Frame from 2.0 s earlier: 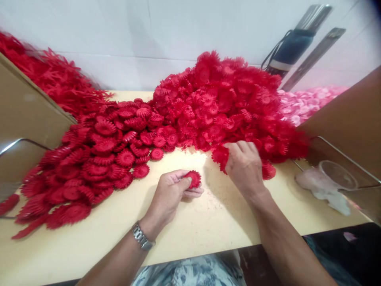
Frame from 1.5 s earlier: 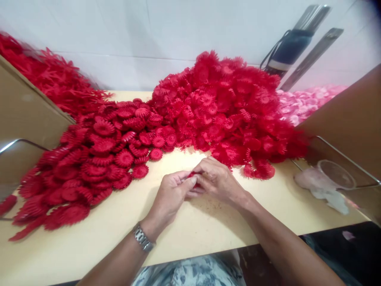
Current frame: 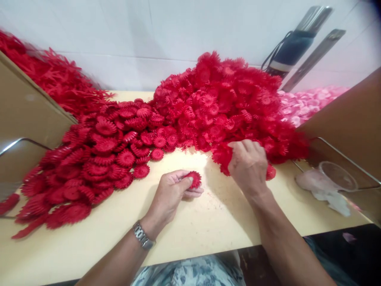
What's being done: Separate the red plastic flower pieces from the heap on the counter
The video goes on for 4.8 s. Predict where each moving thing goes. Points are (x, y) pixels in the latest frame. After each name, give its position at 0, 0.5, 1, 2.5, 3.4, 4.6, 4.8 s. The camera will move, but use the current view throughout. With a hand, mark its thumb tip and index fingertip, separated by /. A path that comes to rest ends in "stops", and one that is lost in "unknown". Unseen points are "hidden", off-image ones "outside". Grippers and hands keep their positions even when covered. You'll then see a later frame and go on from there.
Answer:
right hand: (236, 152)/(227, 150) (196, 175)/(196, 179) (238, 151)/(229, 146) (195, 176)/(197, 180) (230, 149)/(225, 145) (241, 148)/(232, 141) (212, 159)/(211, 154)

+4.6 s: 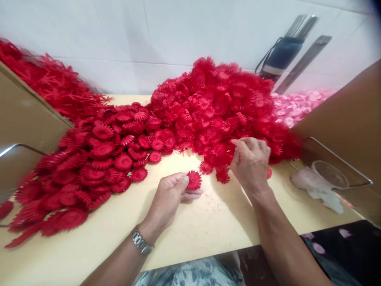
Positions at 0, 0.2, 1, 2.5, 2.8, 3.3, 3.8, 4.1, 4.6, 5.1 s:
stack of red plastic flower pieces: (193, 180) (194, 180) (194, 184) (186, 188) (185, 187) (180, 174) (174, 176) (176, 178) (184, 190) (168, 176)
thin red plastic flower pieces: hidden hidden hidden hidden hidden (195, 169) (192, 176) (198, 170) (200, 175) (202, 172)
left hand: (193, 176)/(197, 184) (194, 177)/(199, 182) (196, 175)/(198, 182) (190, 172)/(183, 192) (186, 169)/(183, 191) (188, 175)/(187, 172) (188, 174)/(183, 178) (191, 176)/(188, 182) (191, 177)/(189, 184) (174, 167)/(169, 172)
right hand: (236, 150)/(228, 143) (209, 161)/(207, 156) (196, 173)/(193, 179) (203, 167)/(200, 167) (193, 177)/(194, 185) (197, 173)/(193, 175) (197, 175)/(191, 188) (196, 170)/(197, 177) (190, 180)/(205, 183) (197, 170)/(200, 176)

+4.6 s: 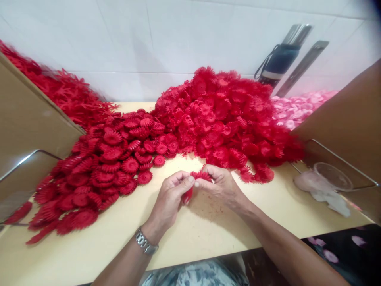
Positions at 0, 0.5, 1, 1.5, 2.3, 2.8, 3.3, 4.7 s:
stack of red plastic flower pieces: (188, 191) (172, 178) (189, 194) (180, 189) (179, 193) (214, 193) (212, 174) hidden
thin red plastic flower pieces: (203, 177) (204, 174) (201, 182) (201, 175) (199, 171) (223, 162) hidden hidden
left hand: (194, 179)/(193, 186) (178, 169)/(173, 174) (198, 180)/(197, 181) (187, 176)/(184, 178) (188, 174)/(187, 175) (209, 195)/(219, 188) (208, 183)/(209, 192) (129, 190)/(138, 190)
right hand: (193, 181)/(208, 185) (200, 172)/(203, 178) (193, 178)/(205, 184) (202, 170)/(205, 178) (203, 171)/(199, 175) (233, 159)/(228, 162) (262, 167)/(258, 173) (156, 169)/(159, 163)

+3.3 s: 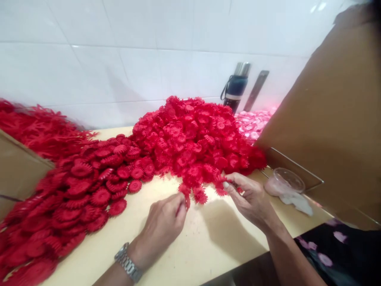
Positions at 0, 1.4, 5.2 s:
left hand: (181, 205)/(183, 214) (93, 228)/(105, 226) unknown
right hand: (225, 182)/(223, 188) (131, 196)/(134, 189) (295, 168)/(290, 175)

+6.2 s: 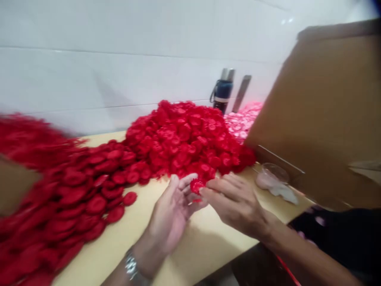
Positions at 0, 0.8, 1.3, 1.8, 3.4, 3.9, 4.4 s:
left hand: (182, 177)/(197, 178) (131, 186)/(147, 173) (101, 197)/(127, 177) (99, 200)/(122, 174) (111, 190)/(135, 167) (112, 188)/(142, 164) (112, 186)/(145, 166)
right hand: (208, 197)/(201, 196) (145, 172)/(138, 162) unknown

